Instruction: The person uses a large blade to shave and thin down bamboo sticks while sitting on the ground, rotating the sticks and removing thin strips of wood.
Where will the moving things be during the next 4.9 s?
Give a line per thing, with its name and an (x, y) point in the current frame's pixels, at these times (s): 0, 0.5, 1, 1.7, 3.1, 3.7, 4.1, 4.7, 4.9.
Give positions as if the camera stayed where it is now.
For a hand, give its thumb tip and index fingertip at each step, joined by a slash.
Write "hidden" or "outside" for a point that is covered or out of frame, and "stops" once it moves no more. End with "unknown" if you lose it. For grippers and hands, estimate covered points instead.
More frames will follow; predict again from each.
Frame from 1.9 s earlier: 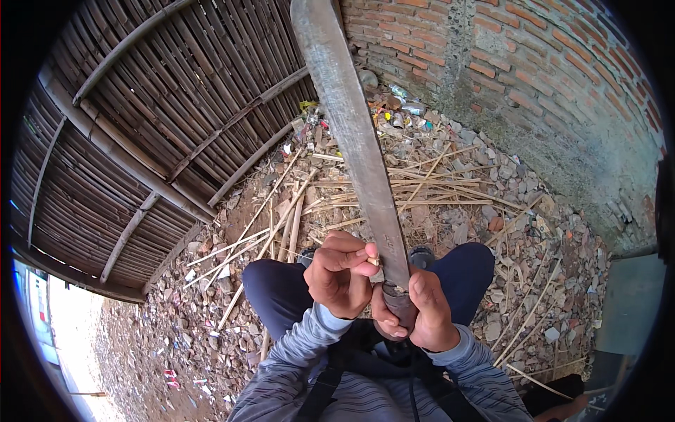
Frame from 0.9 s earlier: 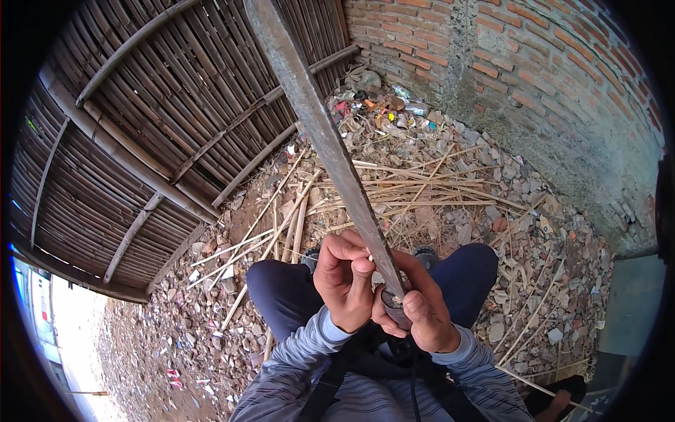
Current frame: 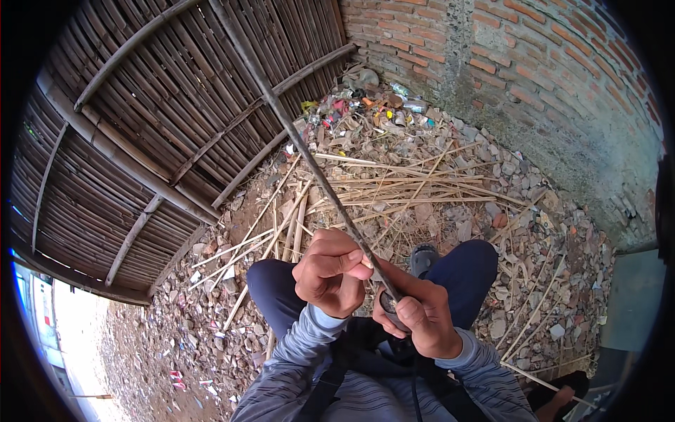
large machete: (308, 158) (306, 169) (256, 242) (256, 203) (244, 303) (380, 153) (419, 154) (426, 188) (422, 189)
thin bamboo stick: (343, 251) (336, 244) hidden hidden (361, 254) (409, 205) (434, 190) (432, 213) (430, 215)
left hand: (376, 264)/(352, 257) (385, 281)/(359, 265) (372, 274)/(363, 263) (368, 275)/(358, 259) (371, 292)/(365, 276) (408, 206)/(405, 199) (438, 188)/(438, 185) (436, 216)/(435, 210) (432, 220)/(429, 208)
right hand: (403, 302)/(367, 252) (415, 301)/(373, 265) (402, 318)/(375, 264) (416, 313)/(391, 233) (390, 341)/(376, 257) (432, 232)/(420, 200) (452, 198)/(449, 183) (442, 222)/(446, 211) (438, 226)/(441, 215)

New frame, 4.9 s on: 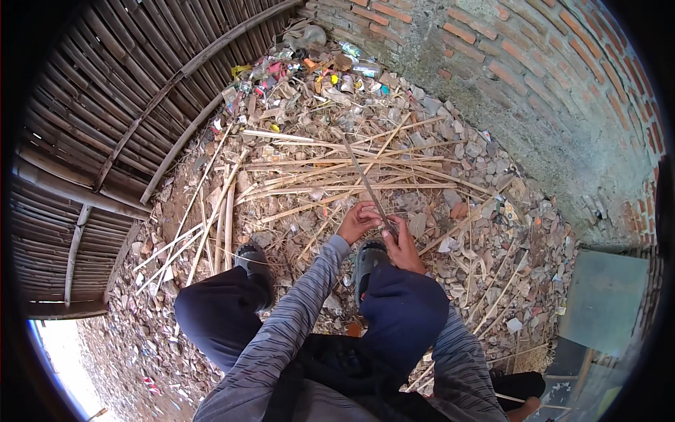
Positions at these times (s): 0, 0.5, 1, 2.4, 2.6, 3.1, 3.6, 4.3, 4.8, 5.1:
large machete: (367, 187) (359, 185) (339, 182) (394, 165) (382, 144) (198, 413) (184, 408) (179, 408) (153, 368) (123, 284)
thin bamboo stick: (377, 216) hidden hidden (345, 244) (326, 212) (201, 250) (169, 268) (160, 274) (177, 259) (195, 253)
left hand: (378, 223)/(375, 206) (339, 245)/(326, 226) (403, 207)/(401, 180) (343, 242)/(349, 236) (335, 231)/(347, 205) (207, 293)/(234, 198) (181, 314)/(193, 220) (176, 318)/(185, 244) (188, 293)/(196, 241) (199, 291)/(217, 214)
right hand: (386, 235)/(390, 220) (378, 234)/(381, 220) (374, 241)/(379, 226) (418, 222)/(428, 197) (434, 227)/(442, 190) (306, 408)/(276, 366) (276, 409)/(240, 372) (269, 412)/(229, 392) (266, 395)/(237, 374) (266, 395)/(245, 349)

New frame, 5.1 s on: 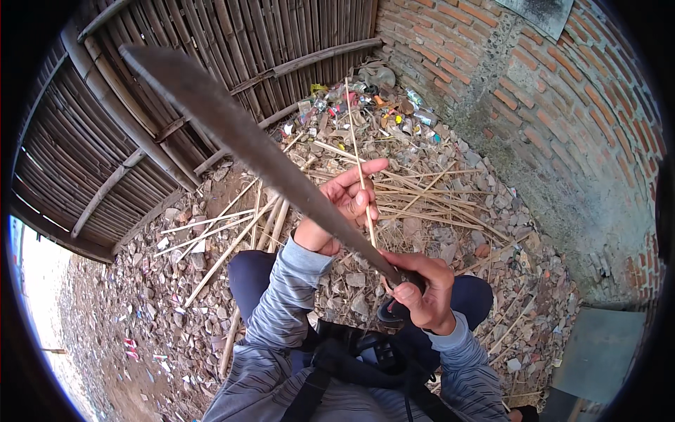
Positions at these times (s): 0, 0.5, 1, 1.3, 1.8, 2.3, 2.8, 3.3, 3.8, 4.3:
large machete: (285, 177) (283, 187) (258, 231) (257, 236) (290, 154) (282, 191) (415, 140) (561, 127) (472, 151) (496, 143)
thin bamboo stick: (362, 177) (369, 193) (375, 189) (376, 190) (380, 186) (374, 192) (373, 182) (344, 159) (334, 171) (404, 230)
left hand: (365, 199)/(379, 161) (364, 193)/(382, 166) (374, 205)/(393, 171) (375, 206)/(397, 173) (376, 206)/(402, 175) (374, 214)/(396, 182) (376, 236)/(398, 193) (362, 195)/(372, 167) (371, 195)/(368, 178) (365, 271)/(357, 232)
right hand: (394, 290)/(384, 250) (399, 290)/(409, 223) (384, 302)/(388, 246) (380, 303)/(379, 253) (389, 296)/(379, 252) (389, 298)/(371, 262) (446, 253)/(418, 209) (550, 191)/(545, 151) (427, 224)/(449, 185) (475, 220)/(489, 178)

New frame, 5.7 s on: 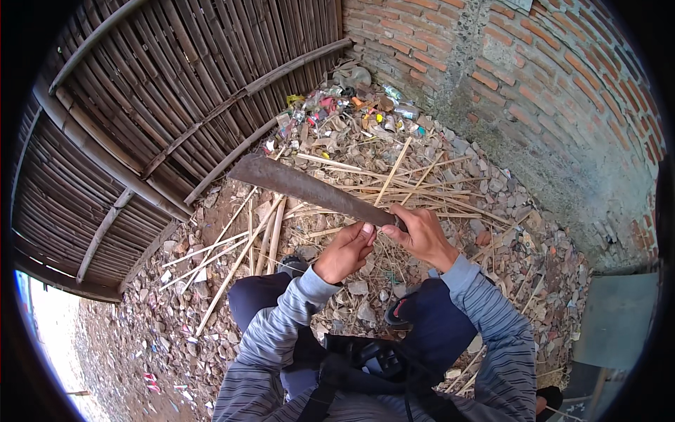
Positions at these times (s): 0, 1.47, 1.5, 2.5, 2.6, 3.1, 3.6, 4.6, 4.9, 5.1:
large machete: (316, 193) (491, 118) (491, 119) (461, 114) (464, 117) (353, 164) (328, 197) (447, 134) (440, 116) (443, 118)
thin bamboo stick: (388, 183) (404, 213) (403, 214) (399, 206) (400, 204) (387, 185) (386, 189) (379, 193) (397, 204) (396, 205)
left hand: (371, 222)/(370, 243) (385, 239)/(384, 227) (385, 239)/(385, 229) (384, 239)/(387, 233) (385, 237)/(391, 236) (368, 227)/(376, 234) (367, 226)/(372, 238) (358, 232)/(361, 243) (371, 237)/(371, 248) (371, 234)/(374, 234)
right hand: (382, 231)/(392, 210) (412, 206)/(416, 205) (411, 210)/(414, 208) (408, 204)/(407, 199) (412, 195)/(410, 192) (404, 222)/(414, 217) (386, 238)/(400, 222) (437, 172)/(426, 180) (412, 183)/(410, 184) (413, 185)/(412, 187)

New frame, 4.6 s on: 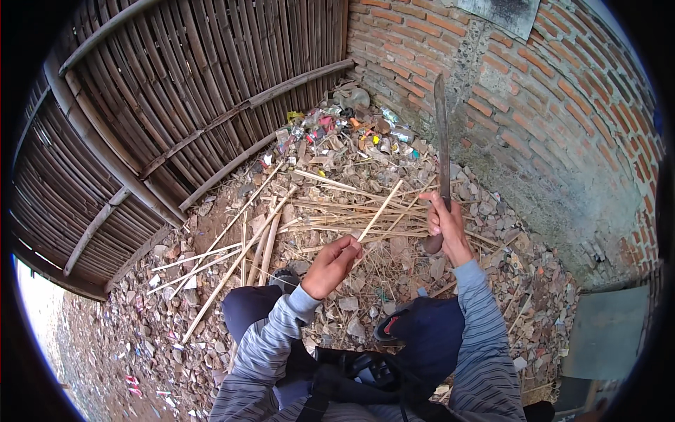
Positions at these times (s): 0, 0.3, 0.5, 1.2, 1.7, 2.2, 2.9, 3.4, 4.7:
large machete: (444, 158) (440, 142) (443, 143) (461, 181) (419, 170) (321, 194) (387, 150) (321, 202) (314, 209)
thin bamboo stick: (380, 211) (396, 222) (395, 223) (328, 221) (309, 139) (379, 163) (373, 205) (380, 173) (377, 181)
left hand: (357, 247)/(360, 257) (370, 251)/(370, 262) (370, 249)/(372, 249) (381, 238)/(378, 219) (320, 205)/(335, 215) (348, 232)/(353, 236) (350, 243)/(351, 253) (352, 239)/(358, 242) (348, 238)/(350, 240)
right hand: (433, 193)/(423, 201) (411, 203)/(409, 204) (412, 204)/(411, 206) (422, 202)/(420, 212) (412, 213)/(391, 220) (370, 243)/(385, 232) (410, 199)/(419, 203) (375, 240)/(388, 231) (365, 246)/(377, 232)

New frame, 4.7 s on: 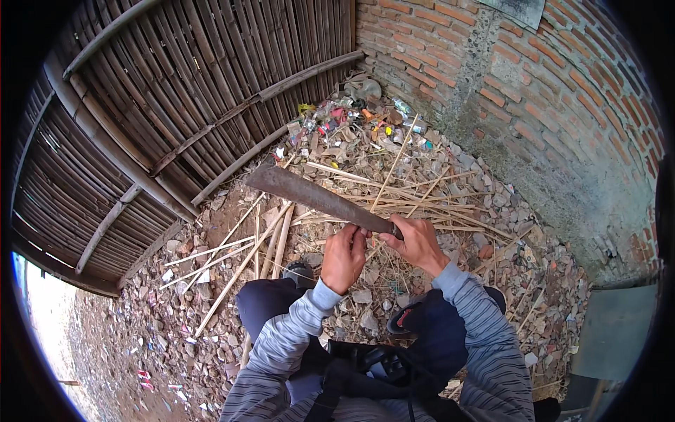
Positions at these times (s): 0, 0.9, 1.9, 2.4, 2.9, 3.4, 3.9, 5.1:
large machete: (327, 202) (460, 120) (520, 105) (492, 141) (337, 179) (456, 146) (511, 127) (526, 136)
thin bamboo stick: (390, 172) (407, 201) (422, 180) (376, 161) (389, 164) (387, 178) (430, 201) (429, 221)
left hand: (361, 230)/(364, 232) (359, 266)/(366, 274) (376, 219)/(378, 214) (361, 210)/(368, 212) (369, 217)/(376, 221) (366, 225)/(370, 233) (384, 233)/(391, 231) (394, 242)/(392, 250)
right hand: (378, 238)/(391, 224) (442, 162)/(430, 160) (471, 153)/(470, 158) (485, 157)/(496, 141) (390, 217)/(403, 206) (457, 154)/(449, 167) (467, 176)/(451, 171) (450, 210)/(452, 196)

